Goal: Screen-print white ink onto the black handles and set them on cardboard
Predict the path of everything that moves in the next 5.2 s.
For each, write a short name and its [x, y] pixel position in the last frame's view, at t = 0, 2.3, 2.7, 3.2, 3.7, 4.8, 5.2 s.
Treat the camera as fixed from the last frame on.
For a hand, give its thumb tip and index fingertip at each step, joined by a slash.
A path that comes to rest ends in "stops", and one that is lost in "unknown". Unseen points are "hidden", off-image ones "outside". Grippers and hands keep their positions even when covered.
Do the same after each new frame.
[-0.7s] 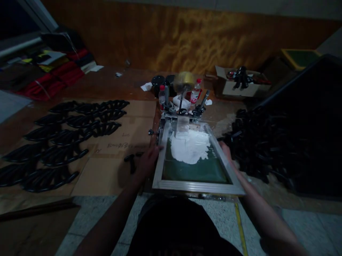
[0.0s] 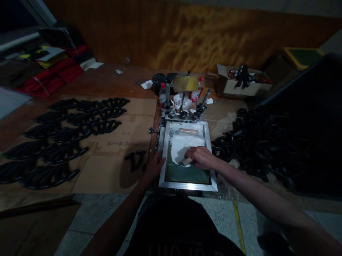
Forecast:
aluminium screen-printing frame: [187, 154] [194, 147] [186, 154] [187, 154] [194, 149] [207, 119] [209, 117]
small ink squeegee: [187, 159] [186, 117] [183, 135] [181, 158] [188, 104] stops
black handle: hidden hidden hidden hidden hidden [216, 145] [180, 153]
left hand: [164, 158]/[162, 151] [158, 143]/[163, 143] [164, 157]/[162, 149] [163, 157]/[162, 150] [156, 141]/[163, 144] [126, 166]/[126, 170] [147, 118]/[154, 122]
right hand: [190, 160]/[186, 161] [206, 144]/[205, 143] [185, 142]/[184, 137] [188, 159]/[183, 157] [209, 120]/[207, 114] [211, 150]/[213, 147] [184, 158]/[178, 152]

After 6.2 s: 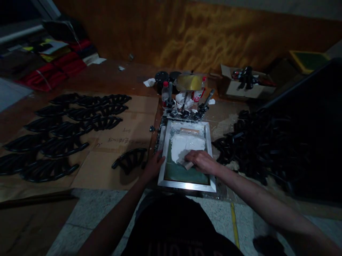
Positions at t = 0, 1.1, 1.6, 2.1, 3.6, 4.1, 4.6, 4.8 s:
aluminium screen-printing frame: [188, 154] [214, 119] [211, 111] [211, 111] [211, 111] [193, 121] [187, 155] [185, 154]
small ink squeegee: [188, 162] [192, 104] [192, 104] [192, 104] [192, 104] [192, 104] [192, 104] [186, 132]
bunch of black handles: [131, 159] [131, 159] [123, 160] [119, 154] [103, 139] stops
black handle: hidden hidden hidden hidden [218, 157] [183, 150] hidden hidden
left hand: [164, 156]/[164, 150] [156, 109]/[164, 111] [132, 166]/[136, 168] [117, 158]/[116, 161] unknown
right hand: [192, 162]/[185, 162] [190, 154]/[190, 151] [137, 172]/[139, 168] [132, 162]/[135, 159] [224, 156]/[223, 155] [188, 156]/[182, 153] unknown

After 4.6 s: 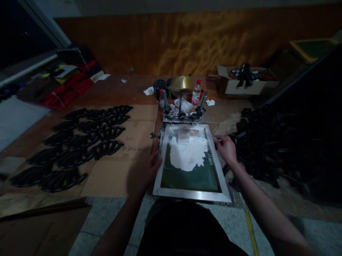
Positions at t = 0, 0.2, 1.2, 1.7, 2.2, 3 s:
aluminium screen-printing frame: [189, 159] [187, 158] [194, 152] [196, 126] [196, 126] [192, 157]
small ink squeegee: [184, 134] [184, 136] [185, 110] stops
black handle: hidden hidden hidden [176, 160] [137, 163] [133, 167]
left hand: [160, 156]/[161, 151] [164, 161]/[161, 152] [154, 143]/[161, 144] unknown

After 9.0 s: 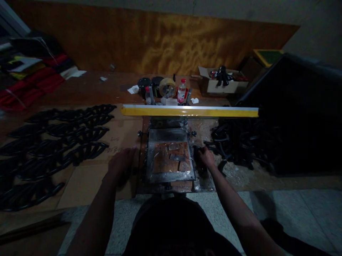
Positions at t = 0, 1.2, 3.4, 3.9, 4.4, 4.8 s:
aluminium screen-printing frame: [184, 112] [183, 149] [198, 114] [198, 114] [184, 150] [178, 153]
small ink squeegee: [171, 102] [171, 102] [171, 102] [171, 102] [171, 102] [170, 145]
black handle: [198, 151] hidden [103, 179] hidden hidden hidden
black handle: hidden hidden [208, 146] [172, 152] hidden hidden
left hand: [134, 148]/[133, 156] [146, 145]/[151, 146] [118, 179]/[115, 176] unknown
right hand: [199, 152]/[201, 152] [196, 139]/[194, 137] [211, 148]/[208, 145] [178, 153]/[172, 152] [198, 134]/[195, 132] [174, 148]/[172, 148]

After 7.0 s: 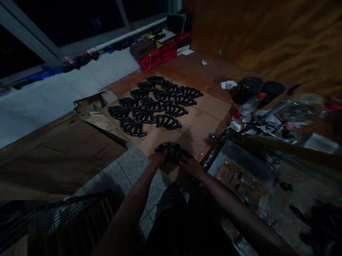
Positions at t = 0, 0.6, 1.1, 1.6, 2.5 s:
aluminium screen-printing frame: [305, 153] [305, 153] [305, 153] [305, 153] [236, 186]
bunch of black handles: [174, 152] [171, 145] stops
right hand: [179, 162]/[181, 163] [176, 161]/[175, 157] [189, 160]/[186, 157] [306, 219]/[298, 218] [300, 196]/[304, 190]

